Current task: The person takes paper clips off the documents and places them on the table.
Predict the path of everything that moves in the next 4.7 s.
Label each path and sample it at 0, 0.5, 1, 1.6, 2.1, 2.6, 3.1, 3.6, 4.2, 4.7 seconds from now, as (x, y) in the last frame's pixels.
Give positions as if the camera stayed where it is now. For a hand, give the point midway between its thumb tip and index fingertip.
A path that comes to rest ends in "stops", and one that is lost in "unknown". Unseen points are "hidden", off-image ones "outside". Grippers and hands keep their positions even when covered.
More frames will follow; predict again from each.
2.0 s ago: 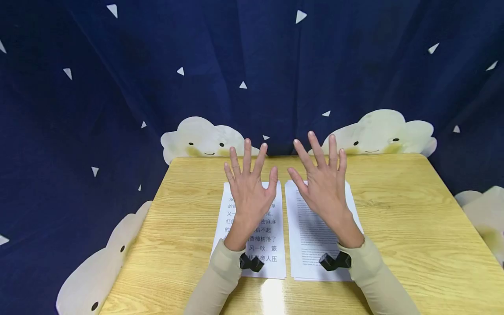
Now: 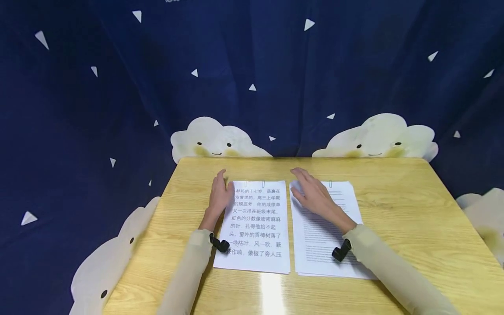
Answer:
document with large Chinese print: (254, 225) (255, 225) (254, 221) (256, 224) (265, 228) (287, 229) (299, 229) stops
blue paper clip: (263, 185) (263, 185) (260, 179) (264, 176) (275, 175) (293, 173) (301, 173) (302, 175) stops
yellow paper clip: (246, 184) (246, 184) (242, 179) (244, 176) (251, 174) (268, 172) (276, 173) stops
left hand: (231, 175) (237, 181) (233, 179) (233, 174) (242, 172) (258, 171) (266, 173) stops
right hand: (294, 179) (291, 181) (290, 181) (289, 175) (292, 173) (300, 170) (305, 168) (306, 172) stops

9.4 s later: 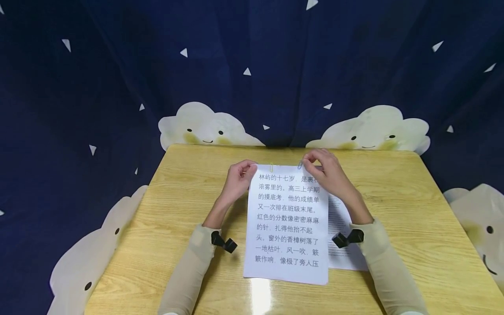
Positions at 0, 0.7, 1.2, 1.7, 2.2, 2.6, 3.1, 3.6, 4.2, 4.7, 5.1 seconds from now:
blue paper clip: (301, 164) (302, 164) (305, 162) (309, 159) (313, 156) (317, 156) (322, 155) (327, 154) (331, 154) (335, 154) (339, 154)
right hand: (305, 162) (308, 161) (311, 160) (314, 158) (318, 155) (322, 154) (328, 154) (332, 152) (336, 151) (341, 150) (343, 151)

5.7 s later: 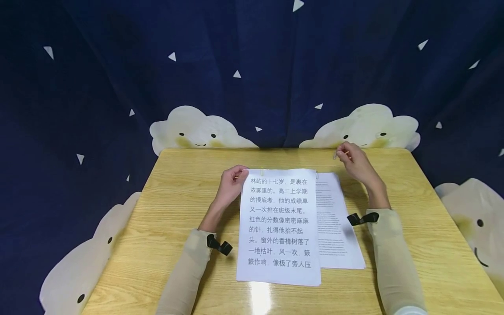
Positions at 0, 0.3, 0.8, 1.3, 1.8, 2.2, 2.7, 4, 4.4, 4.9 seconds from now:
blue paper clip: (335, 155) (337, 156) (340, 161) (342, 163) (344, 167) stops
right hand: (339, 153) (341, 154) (343, 157) (347, 160) (348, 164) (349, 166) (350, 167) (351, 167) (350, 166) (352, 154)

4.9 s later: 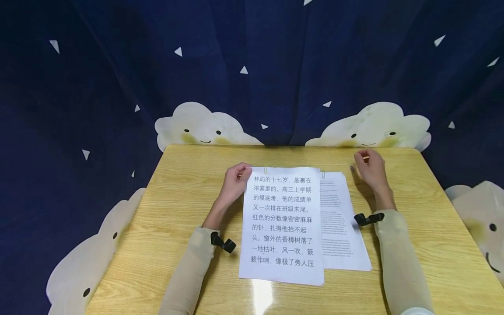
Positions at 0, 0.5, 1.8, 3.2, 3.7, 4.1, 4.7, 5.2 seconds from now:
document with large Chinese print: (282, 224) (282, 224) (283, 225) (284, 226) (285, 228) (286, 228) (287, 230) (288, 233)
right hand: (359, 154) (353, 145) (331, 147) (305, 163) (301, 165) (297, 168) (293, 169) (287, 173)

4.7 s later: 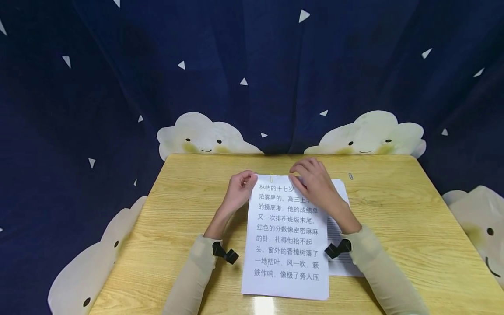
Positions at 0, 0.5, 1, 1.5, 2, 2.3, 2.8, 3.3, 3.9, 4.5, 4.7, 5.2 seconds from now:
yellow paper clip: (272, 179) (274, 180) (277, 182) (278, 183) stops
right hand: (292, 175) (286, 179) stops

